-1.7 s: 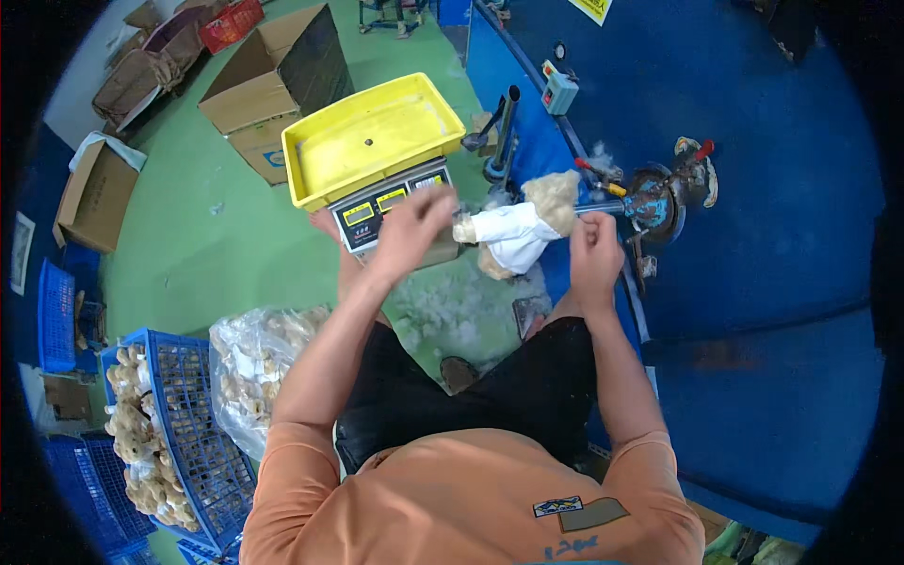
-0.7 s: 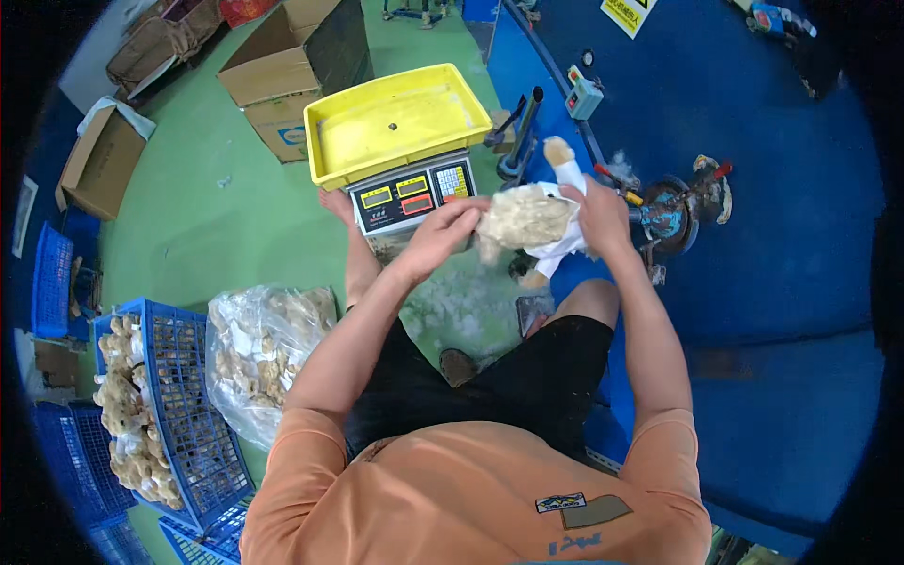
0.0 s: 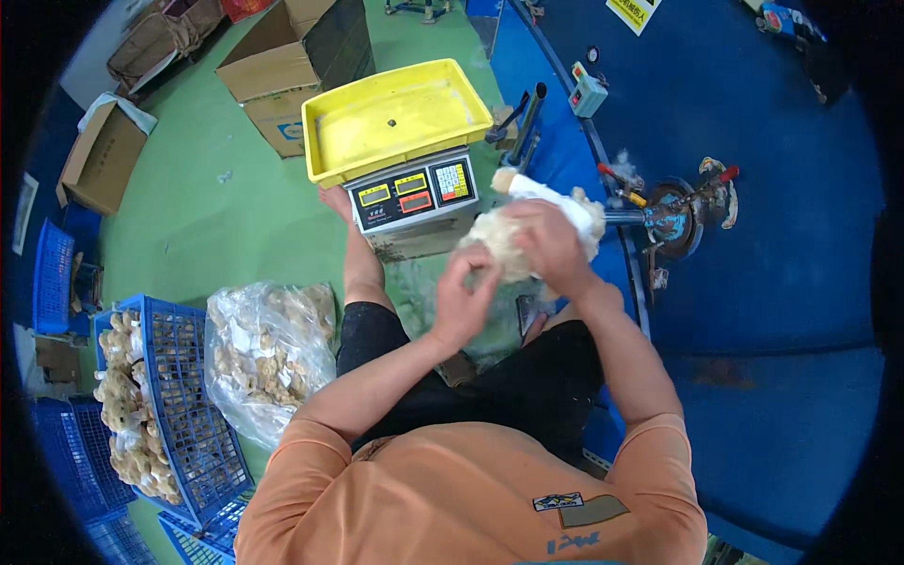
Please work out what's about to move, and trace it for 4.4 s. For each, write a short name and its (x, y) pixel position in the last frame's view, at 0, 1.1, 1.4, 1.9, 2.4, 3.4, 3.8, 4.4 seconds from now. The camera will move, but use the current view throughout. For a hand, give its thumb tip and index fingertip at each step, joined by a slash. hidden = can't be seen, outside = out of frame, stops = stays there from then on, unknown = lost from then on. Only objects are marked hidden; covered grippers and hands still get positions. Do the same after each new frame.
tan teddy bear in white shirt: (537, 229) (534, 231) (540, 230) (517, 212) (578, 212) (513, 232) (505, 217) (513, 214)
left hand: (495, 267)/(493, 258) (450, 202)/(486, 207) (466, 203)/(492, 202) (458, 194)/(467, 183) (490, 227)/(496, 206) (507, 272)/(470, 204) (490, 247)/(454, 174) (495, 239)/(472, 172)
right hand: (520, 234)/(518, 214) (548, 229)/(541, 207) (551, 226)/(547, 209) (522, 201)/(536, 204) (600, 196)/(608, 208) (520, 197)/(534, 204) (526, 192)/(536, 198) (563, 239)/(573, 228)

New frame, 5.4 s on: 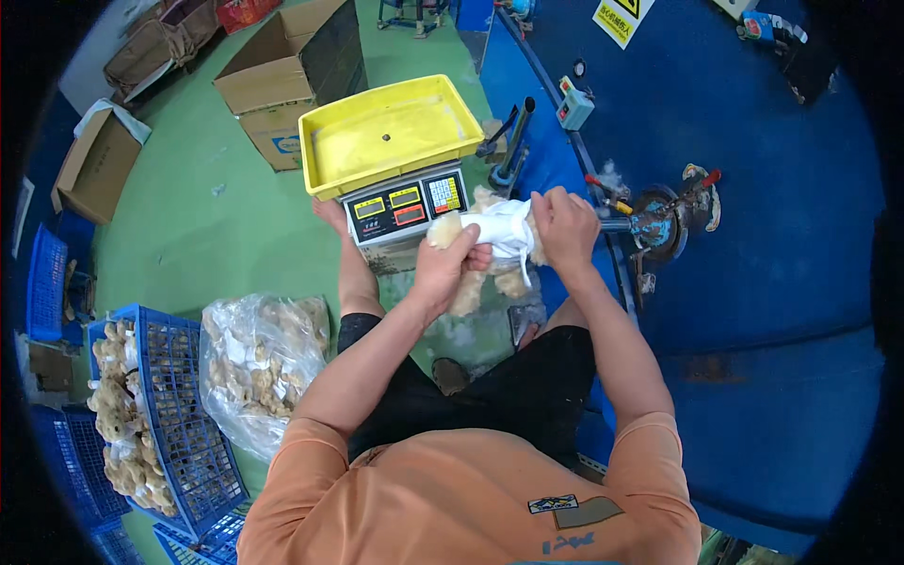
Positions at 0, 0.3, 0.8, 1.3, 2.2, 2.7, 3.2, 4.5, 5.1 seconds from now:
tan teddy bear in white shirt: (497, 237) (484, 237) (497, 253) (491, 243) (500, 230) (508, 228) (509, 223) (397, 181) (361, 132)
left hand: (475, 230)/(480, 233) (466, 205)/(462, 195) (466, 211)/(481, 207) (454, 206)/(478, 200) (482, 213)/(494, 204) (479, 227)/(484, 207) (481, 233)/(484, 210) (424, 205)/(433, 139) (415, 240)/(412, 211)
right hand: (535, 198)/(551, 208) (514, 202)/(531, 210) (497, 254)/(522, 196) (495, 241)/(506, 192) (518, 232)/(518, 201) (518, 238)/(518, 216) (518, 237)/(517, 213) (512, 215)/(519, 198) (512, 199)/(526, 198)

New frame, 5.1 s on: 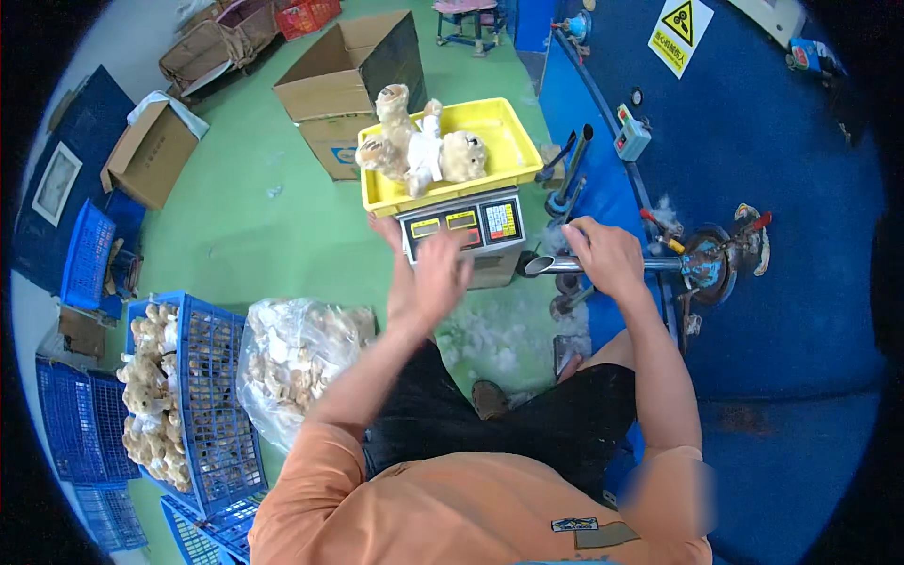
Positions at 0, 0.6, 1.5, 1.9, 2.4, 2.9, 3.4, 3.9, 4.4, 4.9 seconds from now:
tan teddy bear in white shirt: (421, 153) (424, 153) (476, 286) (538, 294) (526, 272) (475, 263) (406, 149) (411, 150) (408, 149) (437, 238)
left hand: (469, 264)/(468, 235) (423, 158)/(420, 127) (469, 274)/(452, 250) (548, 290)/(535, 267) (555, 288)/(553, 239) (498, 275)/(504, 226) (427, 163)/(434, 136) (417, 211)/(421, 189) (431, 152)/(437, 131) (437, 240)/(423, 209)
right hand: (568, 231)/(581, 231) (571, 228)/(583, 234) (578, 227)/(588, 234) (588, 221)/(598, 234) (589, 223)/(599, 234) (593, 224)/(603, 234) (593, 225)/(603, 234) (595, 224)/(604, 233) (597, 224)/(603, 233) (509, 270)/(531, 213)

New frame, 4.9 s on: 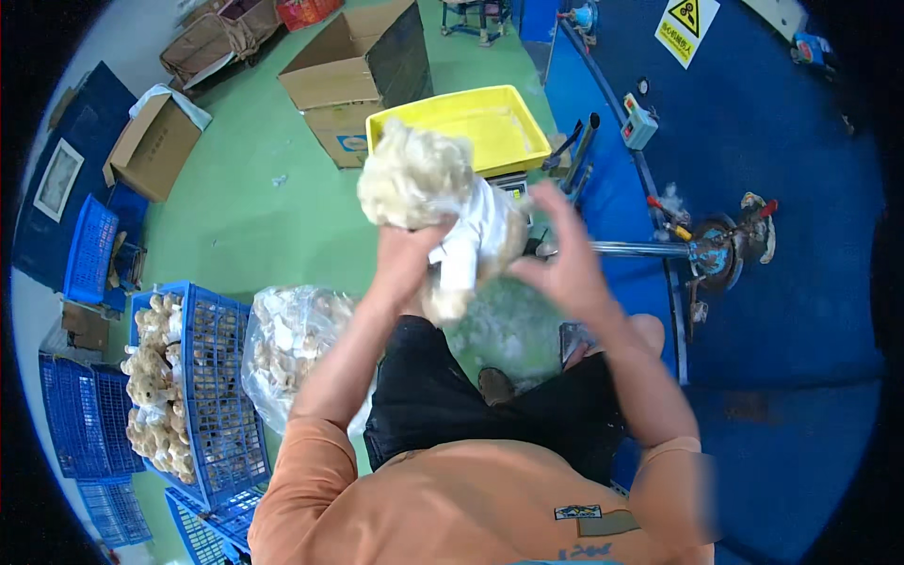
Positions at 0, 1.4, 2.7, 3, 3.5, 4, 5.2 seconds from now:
tan teddy bear in white shirt: (449, 219) (442, 353) (163, 333) stops
tan teddy bear in white shirt: hidden hidden (341, 376) (350, 375) (324, 361) (439, 311) (492, 297)
left hand: (450, 220)/(436, 190) (443, 353)/(437, 312) (357, 397)/(355, 397) (369, 385)/(364, 386) (315, 357)/(319, 359) (405, 360)/(415, 348) (473, 266)/(485, 259)
right hand: (521, 252)/(544, 195) (445, 342)/(405, 276) (518, 330)/(516, 329) (528, 348)/(527, 347) (502, 344)/(501, 344) (449, 294)/(427, 293) (512, 305)/(514, 274)

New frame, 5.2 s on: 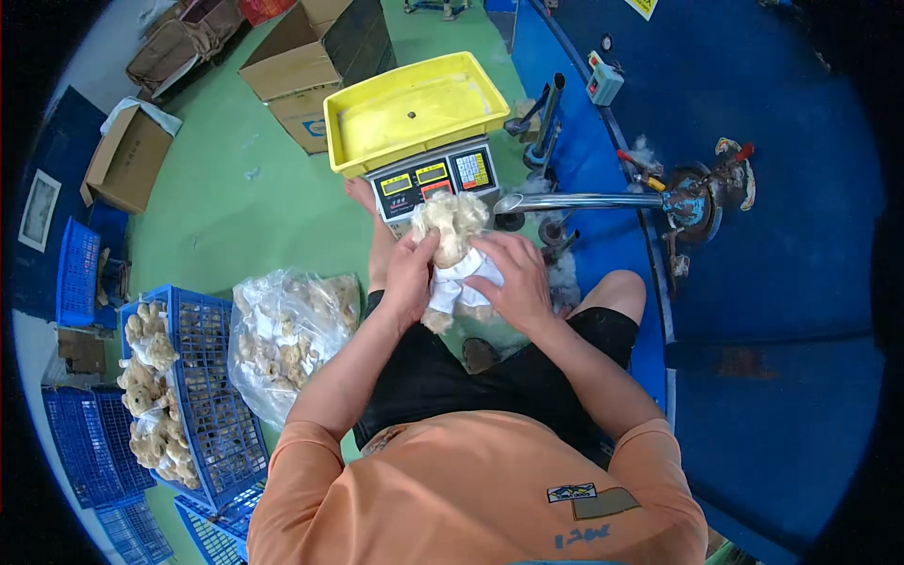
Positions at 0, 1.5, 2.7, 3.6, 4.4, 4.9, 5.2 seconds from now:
tan teddy bear in white shirt: (456, 264) (524, 220) (547, 212) (536, 217) (565, 203) (537, 217) (525, 203)
left hand: (433, 234)/(445, 226) (502, 201)/(510, 202) (475, 204)/(484, 198) (462, 178)/(482, 181) (498, 174)/(508, 180) (514, 251)/(485, 181) (516, 238)/(461, 175)
right hand: (476, 270)/(474, 238) (524, 216)/(542, 199) (528, 216)/(525, 194) (546, 217)/(543, 197) (580, 177)/(593, 189) (528, 186)/(543, 191) (523, 180)/(534, 183)

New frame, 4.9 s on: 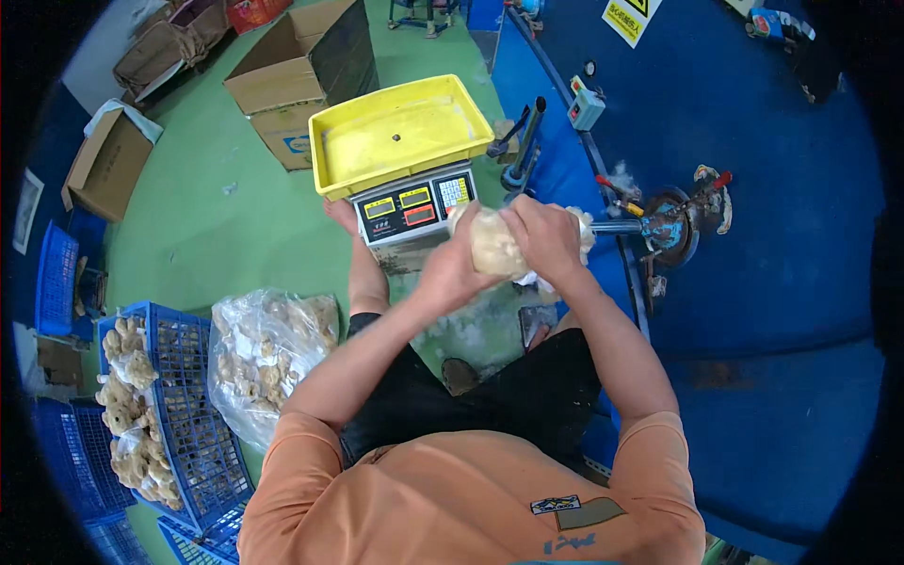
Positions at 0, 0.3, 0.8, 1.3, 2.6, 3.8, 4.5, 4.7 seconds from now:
tan teddy bear in white shirt: (520, 243) (509, 230) (511, 232) (509, 232) (507, 238) (490, 231) (490, 244) (503, 247)
left hand: (497, 276)/(470, 208) (499, 264)/(447, 202) (497, 261)/(449, 195) (489, 268)/(465, 197) (479, 225)/(486, 229) (467, 222)/(478, 215) (486, 236)/(489, 217) (491, 235)/(490, 217)
right hand: (513, 214)/(527, 218) (508, 208)/(518, 210) (564, 244)/(571, 232) (553, 248)/(564, 244) (538, 207)/(564, 210) (509, 227)/(515, 208) (536, 230)/(539, 212) (539, 227)/(541, 212)

